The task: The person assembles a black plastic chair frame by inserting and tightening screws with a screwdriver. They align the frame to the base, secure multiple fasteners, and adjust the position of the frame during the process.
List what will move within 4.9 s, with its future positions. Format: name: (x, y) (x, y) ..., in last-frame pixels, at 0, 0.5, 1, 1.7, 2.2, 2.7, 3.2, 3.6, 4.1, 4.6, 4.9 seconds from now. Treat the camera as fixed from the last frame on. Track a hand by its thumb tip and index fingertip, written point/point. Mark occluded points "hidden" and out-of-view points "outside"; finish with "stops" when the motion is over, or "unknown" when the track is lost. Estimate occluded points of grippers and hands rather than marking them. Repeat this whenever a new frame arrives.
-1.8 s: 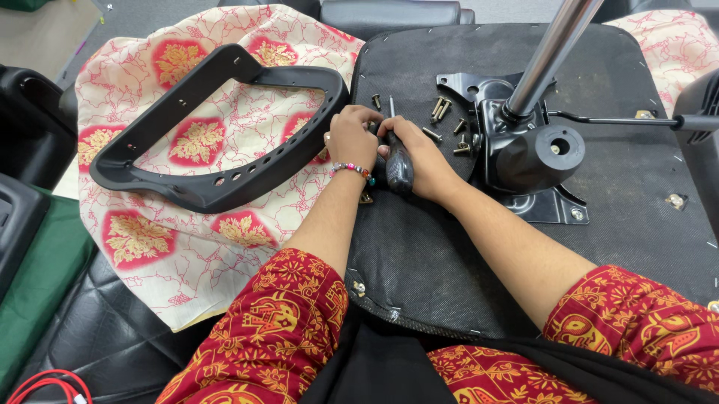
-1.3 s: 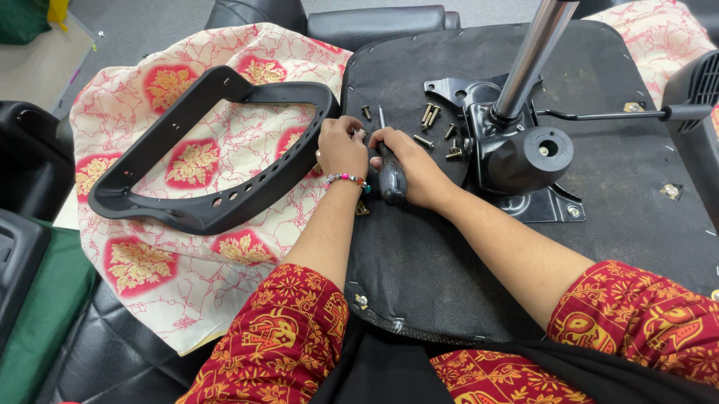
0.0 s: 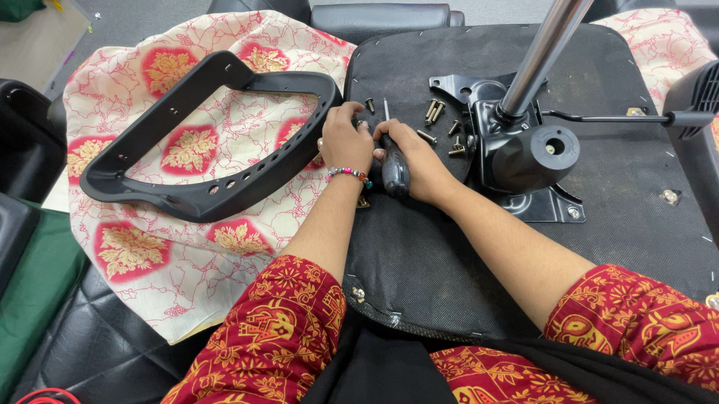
black-handled screwdriver: (392, 156) (391, 155) (397, 147) (399, 143) (405, 133) (426, 80) (407, 58) (384, 49) (379, 51) (389, 127) (392, 152)
right hand: (381, 152)/(377, 136) (381, 153)/(376, 138) (387, 155)/(381, 135) (377, 143)/(383, 120) (382, 133)/(382, 113) (400, 83)/(394, 93) (377, 70)/(388, 88) (356, 69)/(364, 57) (361, 63)/(366, 47) (389, 131)/(383, 121) (407, 146)/(392, 147)

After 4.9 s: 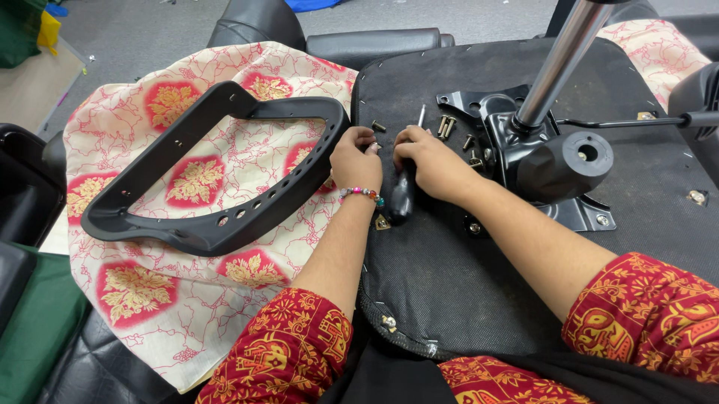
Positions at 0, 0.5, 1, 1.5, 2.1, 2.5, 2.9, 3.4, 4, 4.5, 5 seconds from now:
black-handled screwdriver: (406, 176) (446, 190) stops
left hand: (373, 146)/(370, 135) (387, 152)/(353, 123) (396, 162)/(365, 117) (397, 162)/(371, 121) (398, 163)/(368, 121) (395, 165)/(370, 123) (396, 165)/(370, 123) (395, 163)/(372, 122) (394, 164)/(369, 119) (396, 159)/(377, 126) (398, 162)/(367, 117)
right hand: (418, 169)/(403, 170) (376, 146)/(367, 144) (368, 137)/(383, 136) (369, 140)/(379, 134) (366, 142)/(380, 137) (369, 145)/(381, 140) (375, 143)/(375, 139) (376, 144)/(374, 140) (366, 140)/(369, 134) (385, 149)/(370, 133) (372, 144)/(385, 137)

